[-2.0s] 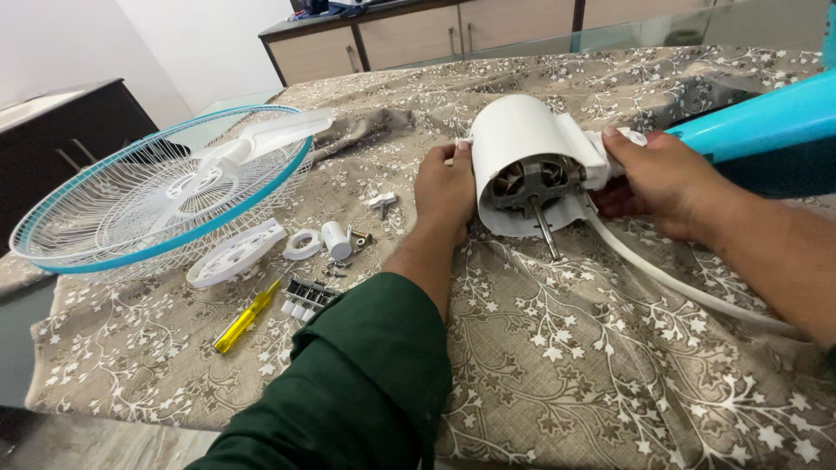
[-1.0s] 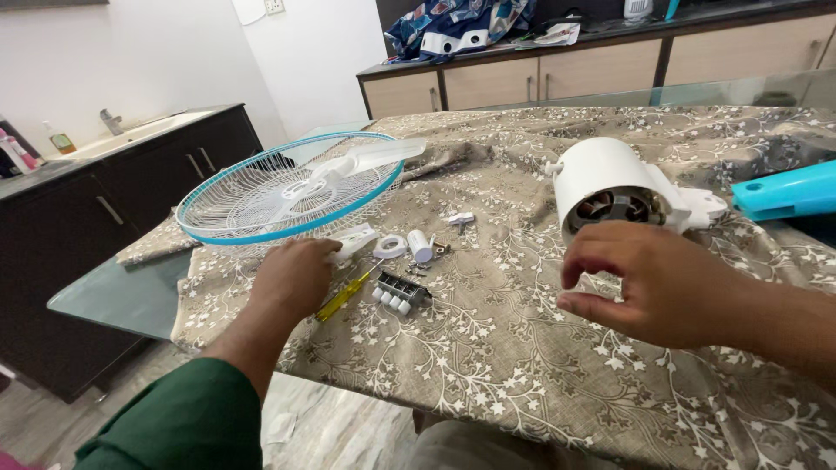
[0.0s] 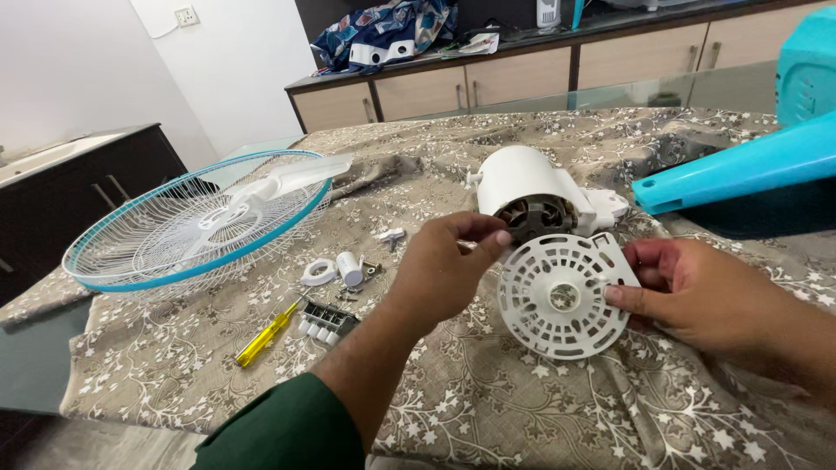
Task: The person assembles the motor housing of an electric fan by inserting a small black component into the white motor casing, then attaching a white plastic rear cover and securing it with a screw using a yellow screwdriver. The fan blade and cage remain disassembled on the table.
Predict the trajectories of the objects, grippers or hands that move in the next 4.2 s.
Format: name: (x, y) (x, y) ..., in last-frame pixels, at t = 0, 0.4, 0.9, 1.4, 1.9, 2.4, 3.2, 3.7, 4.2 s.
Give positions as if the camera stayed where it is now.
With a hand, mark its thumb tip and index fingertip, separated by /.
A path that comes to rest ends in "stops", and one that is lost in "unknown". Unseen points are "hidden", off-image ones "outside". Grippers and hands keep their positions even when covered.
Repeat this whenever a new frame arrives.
white fan motor housing with cord: (529, 193) (529, 193) (520, 180) (518, 183) (503, 184) (509, 180) (529, 179) (527, 183) (513, 162)
round white vented motor cover: (564, 296) (581, 278) (565, 272) (553, 253) (543, 256) (545, 230) (564, 227) (542, 206) (511, 167)
left hand: (505, 241)/(504, 227) (543, 239)/(539, 155) (531, 208)/(504, 160) (498, 200)/(488, 165) (468, 184)/(461, 162) (498, 184)/(478, 157) (541, 235)/(502, 160) (512, 193)/(481, 170) (473, 166)/(468, 169)
right hand: (606, 296)/(597, 279) (628, 291)/(623, 281) (604, 292)/(601, 272) (577, 265)/(595, 235) (585, 271)/(586, 245) (583, 248)/(606, 209) (594, 248)/(602, 235) (596, 209)/(612, 142) (570, 172)/(550, 118)

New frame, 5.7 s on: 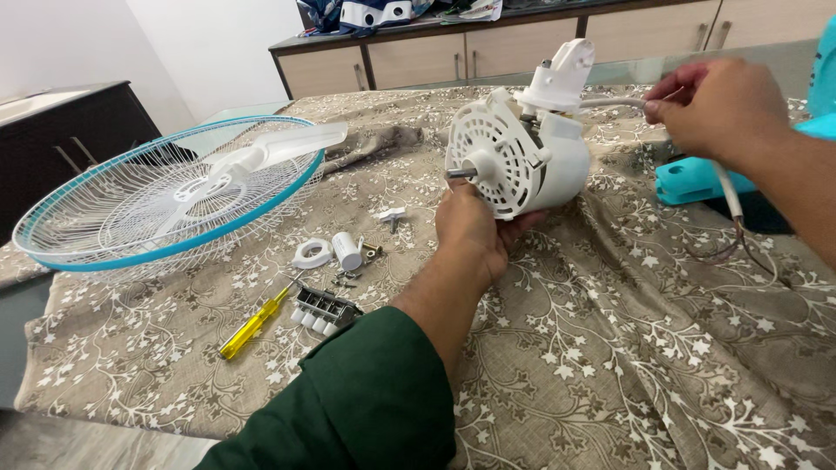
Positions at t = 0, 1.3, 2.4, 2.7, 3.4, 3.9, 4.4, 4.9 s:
white fan motor housing with cord: (533, 157) (613, 143) (603, 138) (602, 138) (606, 145) (593, 145) (585, 155) (591, 153)
round white vented motor cover: (492, 159) (617, 143) (609, 136) (608, 135) (615, 143) (602, 146) (593, 158) (599, 143)
left hand: (462, 172)/(496, 172) (582, 118)/(561, 91) (624, 205)/(549, 101) (633, 209)/(545, 107) (639, 210)/(579, 84) (549, 130)/(524, 110) (548, 137)/(522, 132) (549, 123)/(537, 130)
right hand: (644, 114)/(655, 103) (677, 111)/(669, 97) (679, 100)/(646, 83) (666, 105)/(655, 63) (661, 107)/(663, 97) (643, 107)/(645, 94) (635, 118)/(607, 115) (633, 101)/(625, 98)

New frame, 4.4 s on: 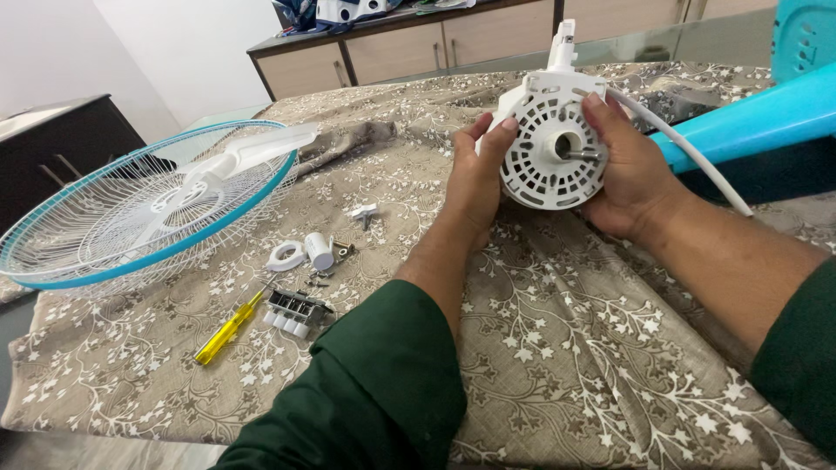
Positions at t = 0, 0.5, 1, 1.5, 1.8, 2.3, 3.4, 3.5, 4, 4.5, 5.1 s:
white fan motor housing with cord: (546, 141) (551, 139) (545, 139) (546, 136) (546, 134) (550, 146) (552, 157) stops
round white vented motor cover: (554, 144) (557, 128) (552, 120) (552, 114) (551, 113) (561, 152) (560, 178) (560, 177) (563, 172) (573, 175) (571, 181)
left hand: (505, 126)/(487, 122) (504, 112)/(499, 118) (493, 112)/(514, 129) (516, 132)/(495, 124) (512, 132)/(492, 124) (529, 174)/(501, 105) (547, 129)/(504, 117) (548, 125)/(507, 116) (556, 122)/(517, 111) (556, 123)/(545, 107) (557, 121)/(549, 109)
right hand: (590, 101)/(564, 99) (586, 83)/(581, 81) (578, 108)/(543, 103) (582, 101)/(573, 86) (573, 115)/(552, 90) (596, 104)/(574, 83) (577, 123)/(554, 112) (576, 122)/(555, 114) (582, 119)/(567, 118) stops

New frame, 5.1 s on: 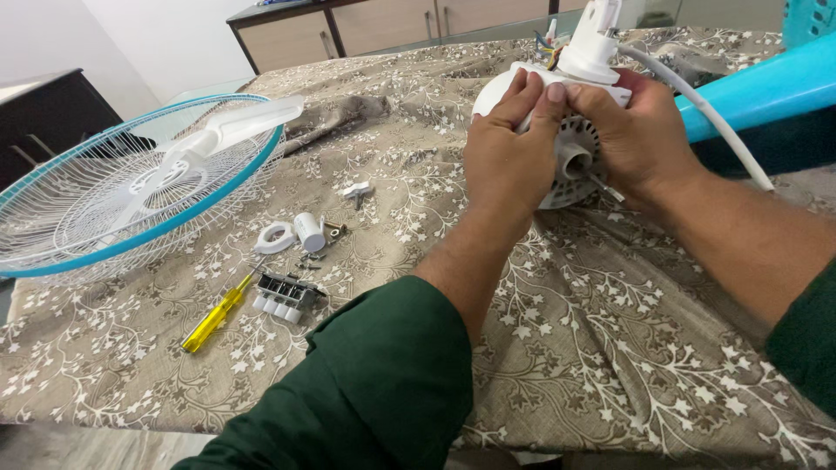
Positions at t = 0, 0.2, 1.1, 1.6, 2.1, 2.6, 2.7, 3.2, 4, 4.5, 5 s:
white fan motor housing with cord: (546, 123) (545, 124) (534, 116) (530, 116) (535, 118) (543, 122) (545, 121) (536, 117) (545, 115) (536, 100) (559, 99)
round white vented motor cover: (568, 151) (566, 153) (554, 160) (541, 148) (542, 148) (551, 154) (552, 154) (545, 156) (555, 120) (552, 102) (564, 97)
left hand: (554, 86)/(545, 74) (536, 84)/(548, 81) (550, 100)/(488, 80) (512, 91)/(494, 76) (523, 95)/(492, 79) (538, 117)/(487, 87) (537, 115)/(486, 84) (551, 101)/(502, 80) (535, 107)/(482, 55) (508, 112)/(462, 78) (509, 102)/(503, 72)
right hand: (577, 90)/(563, 78) (573, 91)/(569, 79) (560, 99)/(540, 82) (568, 96)/(580, 51) (569, 98)/(554, 63) (570, 108)/(559, 71) (568, 107)/(558, 79) (583, 81)/(558, 57) (632, 49)/(548, 60) (606, 56)/(550, 64) (588, 92)/(542, 75)

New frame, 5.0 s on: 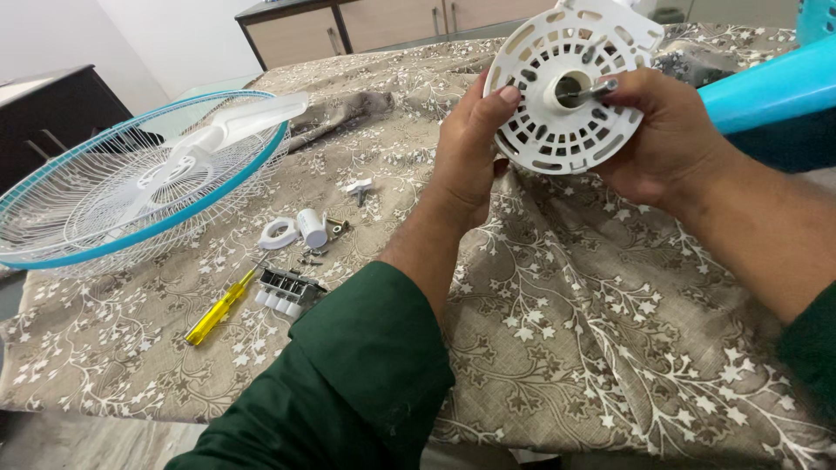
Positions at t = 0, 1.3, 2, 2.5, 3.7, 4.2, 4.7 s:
white fan motor housing with cord: (562, 94) (550, 100) (534, 113) (531, 123) stops
round white vented motor cover: (567, 91) (553, 108) (547, 140) (550, 148) stops
left hand: (511, 96)/(507, 67) (576, 178)/(495, 74) (550, 187)/(472, 90) (477, 241)/(449, 152) (288, 287)/(276, 245) (285, 292)/(283, 255) (300, 290)/(277, 268)
right hand: (591, 86)/(545, 69) (598, 58)/(564, 55) (561, 157)/(562, 116) (601, 100)/(613, 69) (334, 271)/(285, 249) (339, 260)/(330, 251) (327, 272)/(327, 251)

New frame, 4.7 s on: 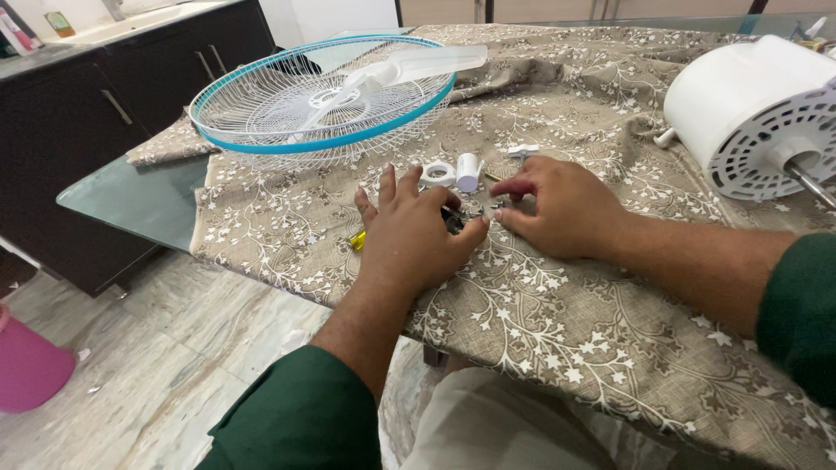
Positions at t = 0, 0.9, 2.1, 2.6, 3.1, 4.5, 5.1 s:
bunch of small metal screws: (483, 210) (492, 231) outside outside outside outside hidden
left hand: (480, 227)/(452, 203) (480, 240)/(450, 189) (475, 217)/(437, 165) (477, 207)/(434, 158) (759, 154)/(694, 93) (727, 116)/(699, 122) (674, 46)/(669, 52)
right hand: (501, 219)/(500, 199) (501, 239)/(496, 233) (824, 332)/(775, 320) outside outside outside outside

